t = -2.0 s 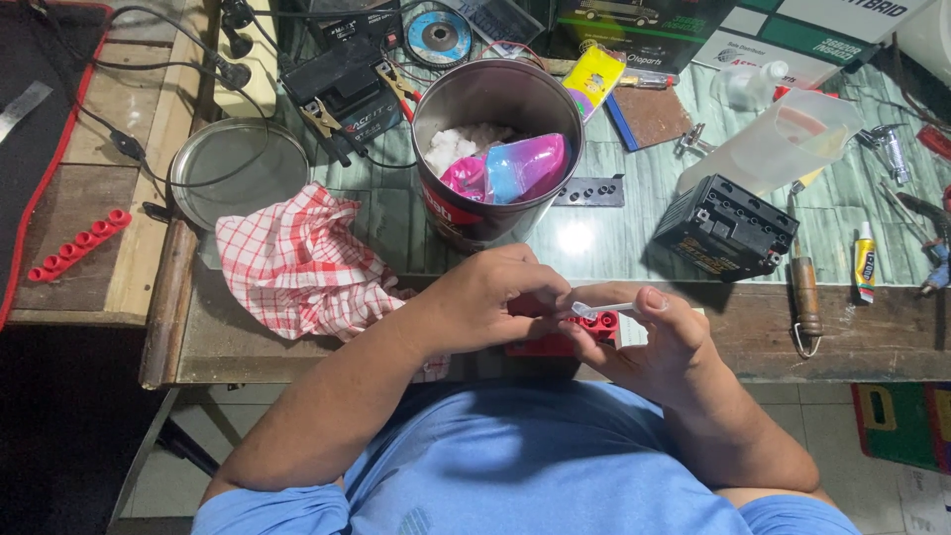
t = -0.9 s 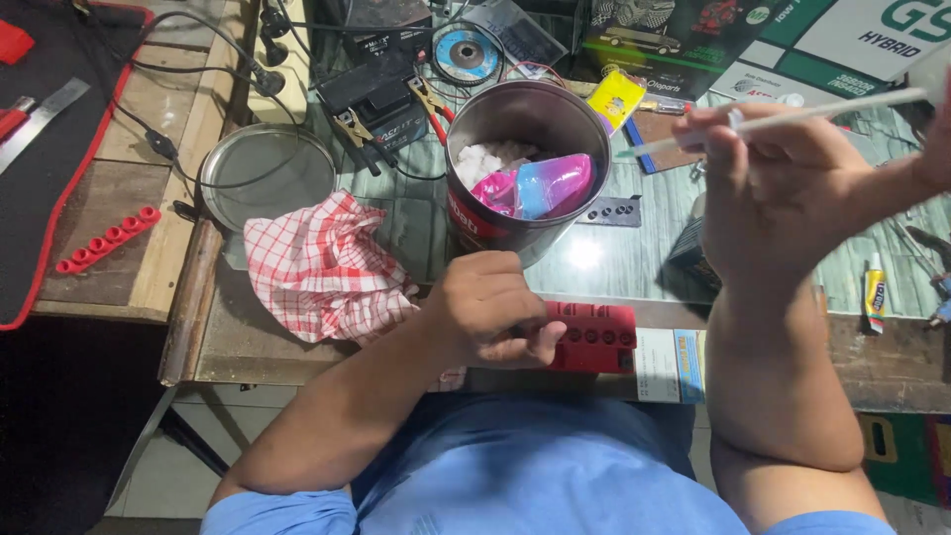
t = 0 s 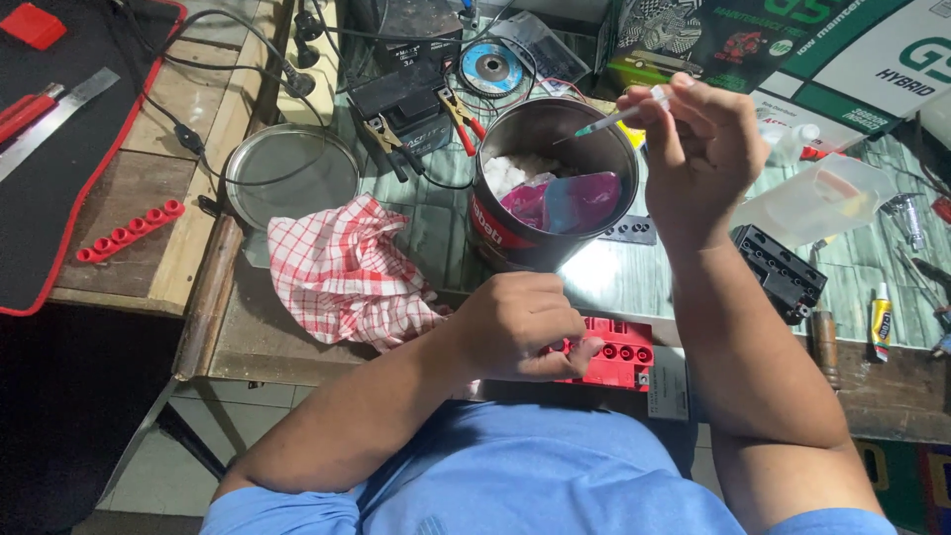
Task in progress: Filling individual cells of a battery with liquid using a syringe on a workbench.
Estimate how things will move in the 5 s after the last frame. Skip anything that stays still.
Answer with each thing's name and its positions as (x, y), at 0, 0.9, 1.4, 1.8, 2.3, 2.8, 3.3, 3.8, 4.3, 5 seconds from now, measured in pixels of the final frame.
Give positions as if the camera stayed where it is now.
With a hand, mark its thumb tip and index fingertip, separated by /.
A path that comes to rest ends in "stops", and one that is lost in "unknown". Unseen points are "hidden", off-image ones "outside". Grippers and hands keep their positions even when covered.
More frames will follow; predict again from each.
small clear syringe with white plunger: (624, 114) (629, 327) (610, 330) (602, 336) (609, 332) (609, 330) (613, 329) (615, 331) (612, 329) (612, 337)
left hand: (594, 335)/(570, 342) (529, 295)/(551, 319) (567, 314)/(566, 320) (611, 349)/(619, 325) (601, 340)/(616, 336) (597, 347)/(605, 330) (598, 350)/(601, 333) (597, 348)/(603, 335) (595, 350)/(593, 334) (598, 359)/(575, 328)
right hand: (647, 107)/(676, 90) (641, 325)/(663, 303) (625, 344)/(628, 323) (615, 342)/(614, 336) (630, 346)/(631, 333) (620, 334)/(650, 309) (634, 329)/(678, 304) (654, 316)/(707, 304) (649, 331)/(671, 308) (599, 353)/(660, 317)

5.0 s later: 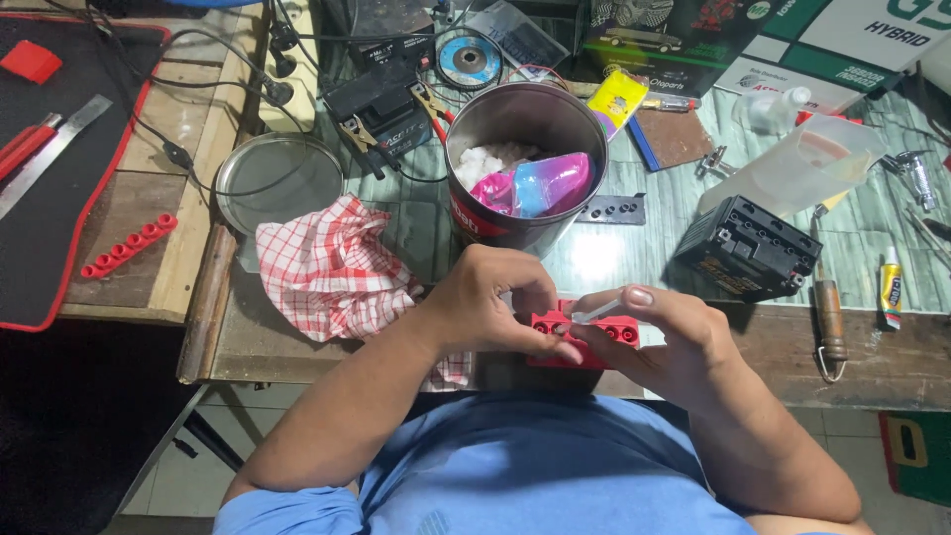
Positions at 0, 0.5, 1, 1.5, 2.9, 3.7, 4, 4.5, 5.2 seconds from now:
small clear syringe with white plunger: (581, 318) (740, 188) (625, 85) (606, 97) (600, 313) (579, 317) (580, 319) (598, 330) (593, 317)
left hand: (574, 342)/(551, 313) (527, 276)/(497, 296) (548, 280)/(506, 302) (548, 286)/(513, 305) (542, 279)/(549, 293) (548, 286)/(553, 302) (551, 291)/(554, 304) (550, 290)/(553, 303) (546, 296)/(538, 313)
right hand: (575, 336)/(620, 294) (736, 196)/(862, 155) (626, 71)/(763, 27) (629, 82)/(677, 67) (611, 317)/(624, 303) (586, 329)/(577, 315) (584, 337)/(576, 317) (603, 342)/(606, 319) (596, 326)/(606, 303)

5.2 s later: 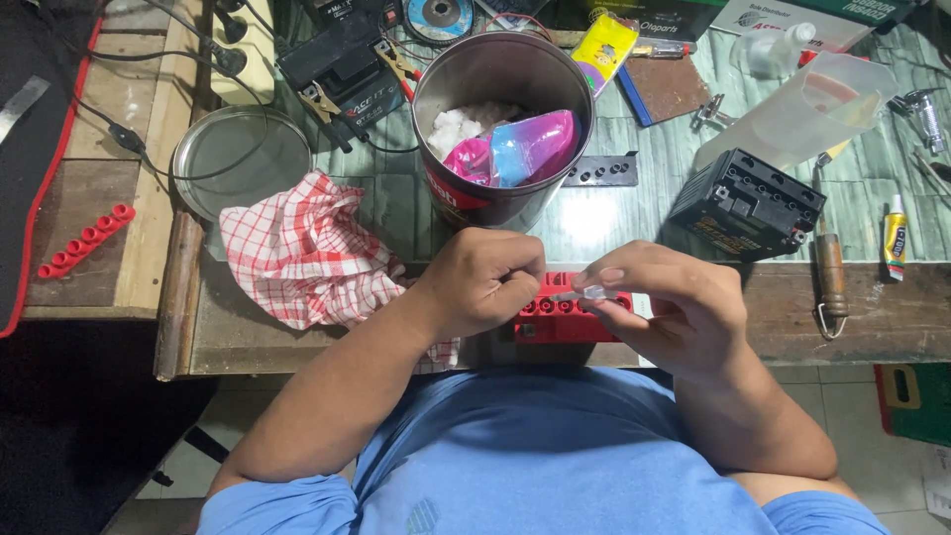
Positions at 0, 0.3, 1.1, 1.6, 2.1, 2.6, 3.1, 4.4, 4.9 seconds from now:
small clear syringe with white plunger: (581, 294) (580, 298) (561, 303) (579, 298) (565, 288) (566, 291) (560, 292) (565, 294) (569, 295)
left hand: (533, 271)/(524, 290) (528, 284)/(532, 300) (522, 288)/(528, 290) (531, 294)/(544, 285) (520, 286)/(537, 283) (552, 300)/(560, 296) (552, 308)/(551, 298) (553, 305)/(562, 297) (555, 312)/(559, 297)
right hand: (586, 302)/(594, 279) (579, 312)/(574, 283) (570, 321)/(565, 289) (578, 309)/(579, 270) (565, 304)/(566, 271) (563, 312)/(563, 278) (573, 310)/(564, 290) (585, 300)/(618, 284) (602, 290)/(658, 273)

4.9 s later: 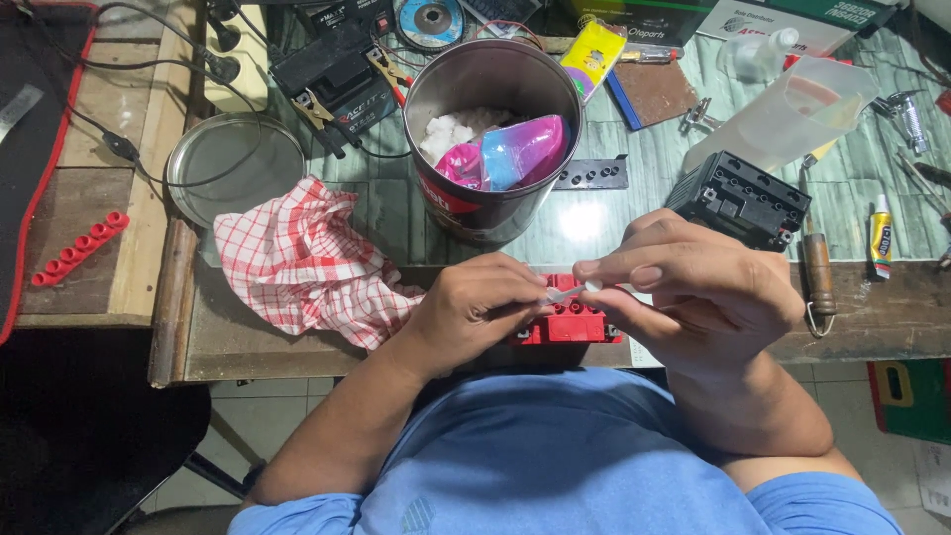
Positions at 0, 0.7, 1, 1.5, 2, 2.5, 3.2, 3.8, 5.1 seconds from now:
right hand: (589, 290)/(643, 273) (594, 307)/(620, 272) (562, 315)/(599, 237) (584, 286)/(595, 223) (606, 257)/(588, 214) (591, 264)/(569, 224) (600, 268)/(605, 212) (580, 268)/(562, 188) (595, 289)/(560, 232)

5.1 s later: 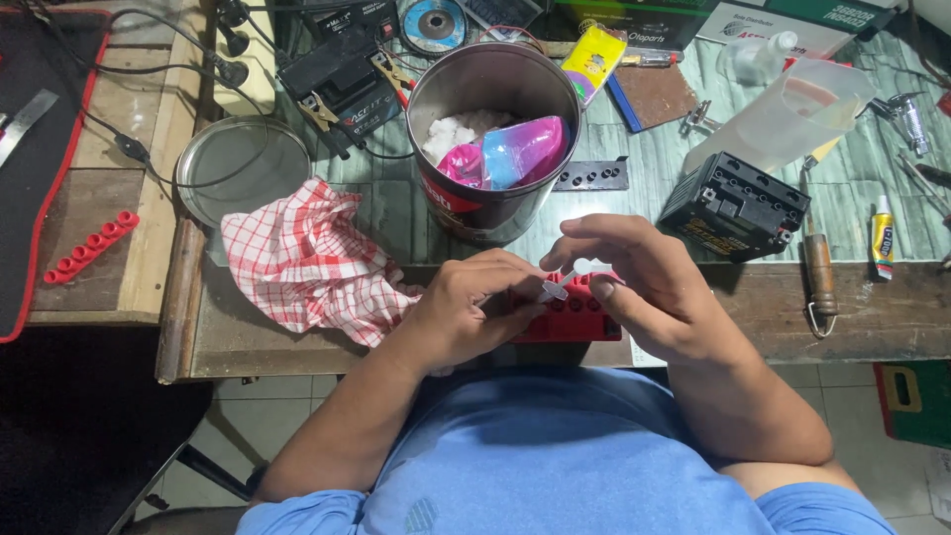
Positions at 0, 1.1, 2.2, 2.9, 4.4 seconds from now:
right hand: (594, 285)/(560, 229) (580, 275)/(553, 225) (584, 273)/(550, 223) (581, 274)/(548, 221) (576, 270)/(545, 242)

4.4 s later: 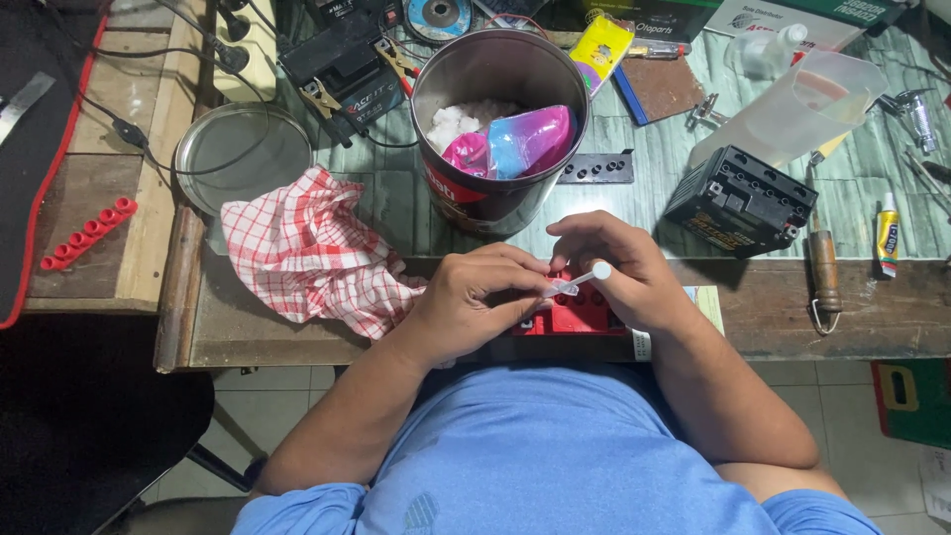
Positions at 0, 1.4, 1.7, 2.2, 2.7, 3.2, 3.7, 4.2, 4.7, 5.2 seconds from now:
left hand: (546, 297)/(556, 289) (545, 295)/(560, 283) (544, 296)/(560, 283) (545, 296)/(556, 287) (545, 298)/(556, 288) (545, 298)/(555, 270) (546, 300)/(551, 269) (548, 300)/(548, 271) (548, 297)/(546, 276) (547, 301)/(556, 253)
right hand: (580, 261)/(549, 233) (577, 263)/(551, 255) (579, 265)/(550, 249) (589, 269)/(560, 214) (589, 265)/(564, 203) (588, 262)/(565, 201) (589, 264)/(563, 215) (583, 310)/(630, 214) (560, 305)/(597, 254) (565, 303)/(610, 248)

